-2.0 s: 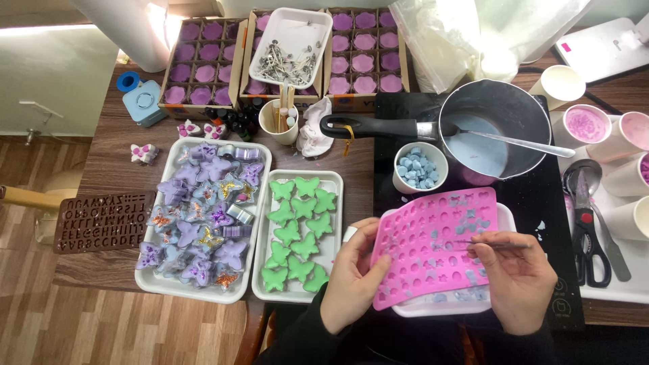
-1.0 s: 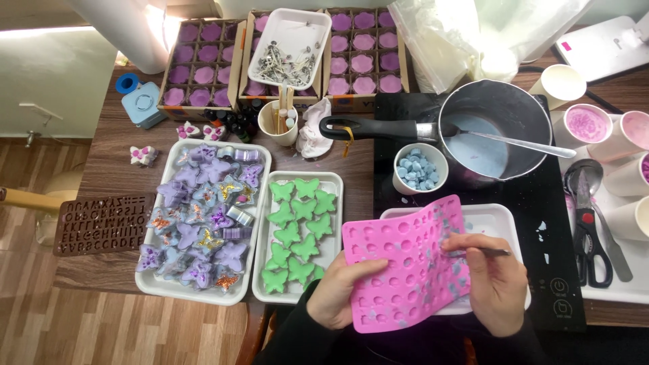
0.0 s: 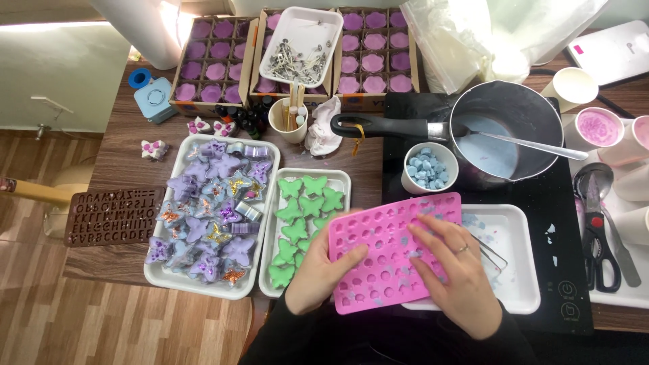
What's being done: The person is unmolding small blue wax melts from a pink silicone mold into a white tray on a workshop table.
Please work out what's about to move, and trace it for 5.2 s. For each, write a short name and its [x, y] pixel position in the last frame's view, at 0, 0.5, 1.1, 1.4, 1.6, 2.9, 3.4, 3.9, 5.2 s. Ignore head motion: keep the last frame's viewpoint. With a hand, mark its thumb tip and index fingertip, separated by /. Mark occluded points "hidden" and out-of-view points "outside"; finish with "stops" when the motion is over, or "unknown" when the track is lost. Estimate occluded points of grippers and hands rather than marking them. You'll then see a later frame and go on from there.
pink silicone mold: [396, 252] [400, 244] [398, 247] [395, 247] [386, 248] [387, 248] [392, 247] [399, 247] [409, 242]
small blue wax melt: hidden hidden hidden hidden hidden [400, 241] [399, 240] hidden [422, 253]
left hand: [365, 250]/[362, 218] [373, 224]/[356, 184] [397, 241]/[381, 207] [393, 239]/[382, 217] [391, 236]/[383, 216] [397, 235]/[394, 196] [398, 235]/[395, 199] [402, 235]/[391, 200] [423, 261]/[418, 246]
right hand: [412, 261]/[412, 226] [411, 255]/[411, 227] [407, 257]/[411, 235] [405, 256]/[408, 235] [404, 256]/[408, 236] [402, 250]/[409, 235] [405, 248]/[410, 237] [401, 248]/[408, 234] [441, 261]/[438, 248]

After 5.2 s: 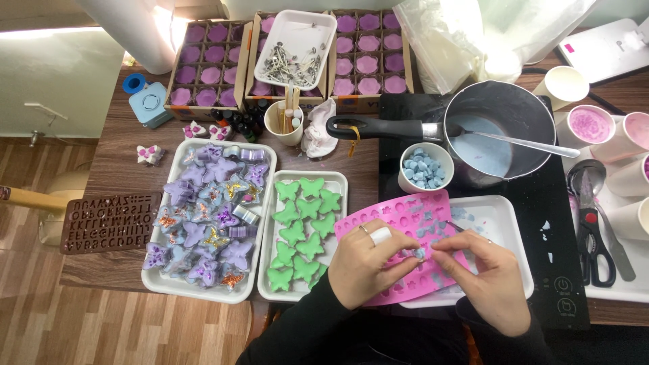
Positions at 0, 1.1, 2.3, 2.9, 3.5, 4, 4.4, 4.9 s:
pink silicone mold: [406, 243] [418, 248] [415, 253] [419, 253] [460, 219] [461, 224] [449, 222] [471, 227]
left hand: [420, 261]/[415, 247] [409, 235]/[396, 203] [409, 225]/[409, 205] [415, 226]/[420, 208] [462, 221]/[471, 206] [446, 227]/[437, 192] [391, 224]/[387, 202] [434, 258]/[426, 235]
right hand: [438, 261]/[434, 249] [442, 183]/[445, 175] [454, 230]/[455, 218] [459, 225]/[454, 208] [515, 214]/[515, 200] [510, 217]/[517, 212] [518, 214]/[523, 213] [539, 217]/[550, 221]

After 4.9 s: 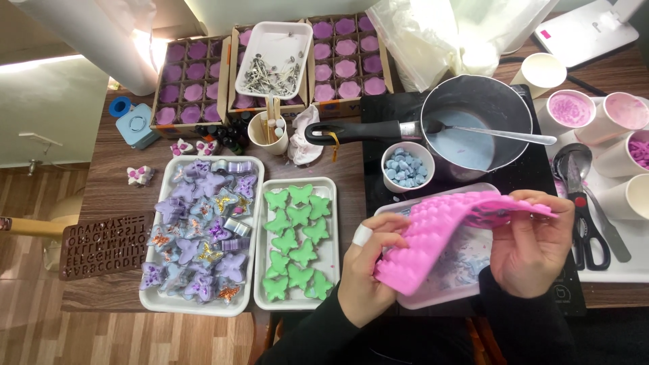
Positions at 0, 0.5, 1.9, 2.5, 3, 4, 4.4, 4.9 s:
pink silicone mold: [451, 225] [450, 218] [436, 225] [414, 238] [429, 229] [431, 223] [480, 218] [460, 199]
left hand: [414, 260]/[403, 238] [399, 255]/[403, 236] [403, 233]/[409, 222] [407, 251]/[414, 231] [433, 260]/[435, 237] [434, 248]/[433, 214] [489, 258]/[495, 213] [447, 200]/[466, 196]
right hand: [520, 209]/[531, 213] [506, 215]/[515, 220] [507, 204]/[524, 166] [434, 256]/[452, 228] [441, 237]/[452, 218] [440, 235]/[446, 210] [488, 216]/[507, 201] [466, 222]/[471, 207]

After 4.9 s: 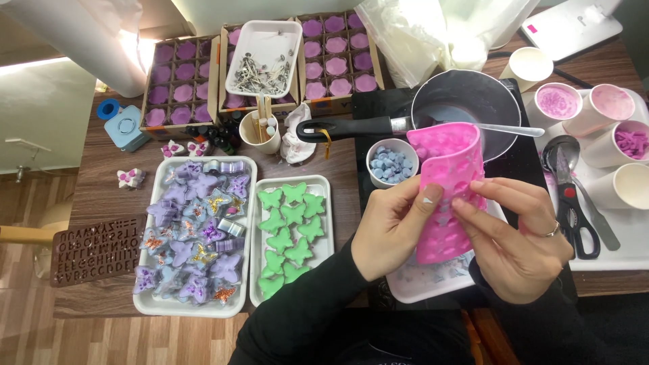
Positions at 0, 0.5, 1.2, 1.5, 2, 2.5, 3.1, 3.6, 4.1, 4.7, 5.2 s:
left hand: [436, 191]/[454, 188] [425, 190]/[445, 188] [423, 192]/[406, 146] [419, 191]/[408, 147] [411, 185]/[412, 148] [412, 197]/[414, 202] [418, 206]/[418, 207] [415, 200]/[416, 202] [418, 205]/[415, 204] [402, 191]/[404, 186] [412, 201]/[413, 192]
right hand: [455, 213]/[459, 198] [442, 249]/[442, 239] [429, 237]/[437, 220] [427, 231]/[433, 222] [435, 272]/[432, 261] [433, 271]/[434, 254] [422, 239]/[430, 221] [421, 241]/[427, 227] [427, 230]/[437, 221] [430, 270]/[435, 257] [421, 247]/[424, 224]

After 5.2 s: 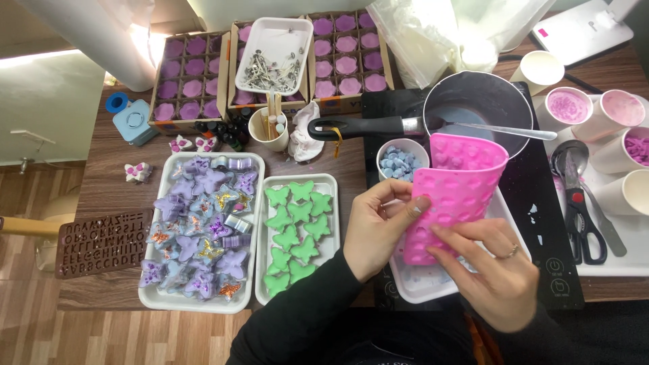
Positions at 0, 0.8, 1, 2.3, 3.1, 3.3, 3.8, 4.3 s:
pink silicone mold: [456, 198] [454, 197] [453, 197] [450, 201] [445, 204] [442, 206] [447, 200] [444, 199]
left hand: [424, 204]/[424, 195] [422, 204]/[411, 182] [417, 200]/[407, 178] [413, 206]/[411, 188] [419, 207]/[404, 183] [422, 210]/[404, 184] [419, 197]/[411, 168] [416, 198]/[411, 175]
right hand: [432, 251]/[437, 227] [429, 241]/[438, 231] [431, 256]/[429, 241] [434, 233]/[442, 219] [433, 234]/[440, 222] [439, 242]/[438, 233] [444, 266]/[451, 256] [455, 243]/[468, 221]

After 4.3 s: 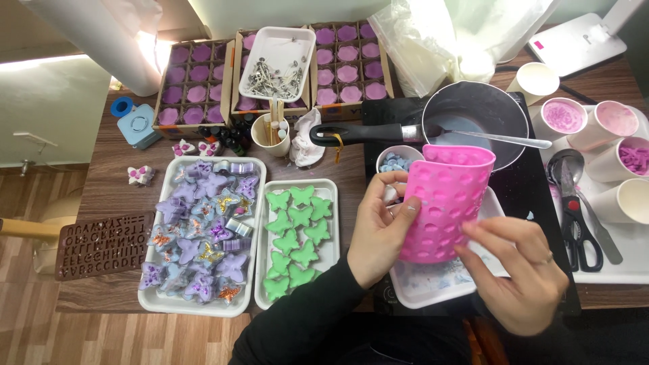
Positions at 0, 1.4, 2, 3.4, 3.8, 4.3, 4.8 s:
pink silicone mold: [444, 203] [439, 204] [433, 207] [423, 195] [429, 201] [427, 198] [408, 188]
left hand: [417, 201]/[412, 179] [430, 213]/[418, 191] [422, 211]/[412, 190] [412, 210]/[393, 171] [415, 216]/[400, 181] [413, 216]/[392, 184] [392, 200]/[390, 173]
right hand: [455, 247]/[468, 225] [445, 218]/[457, 207] [437, 231]/[446, 213] [452, 277]/[451, 261] [425, 242]/[432, 220] [419, 242]/[423, 229] [456, 271]/[450, 254]

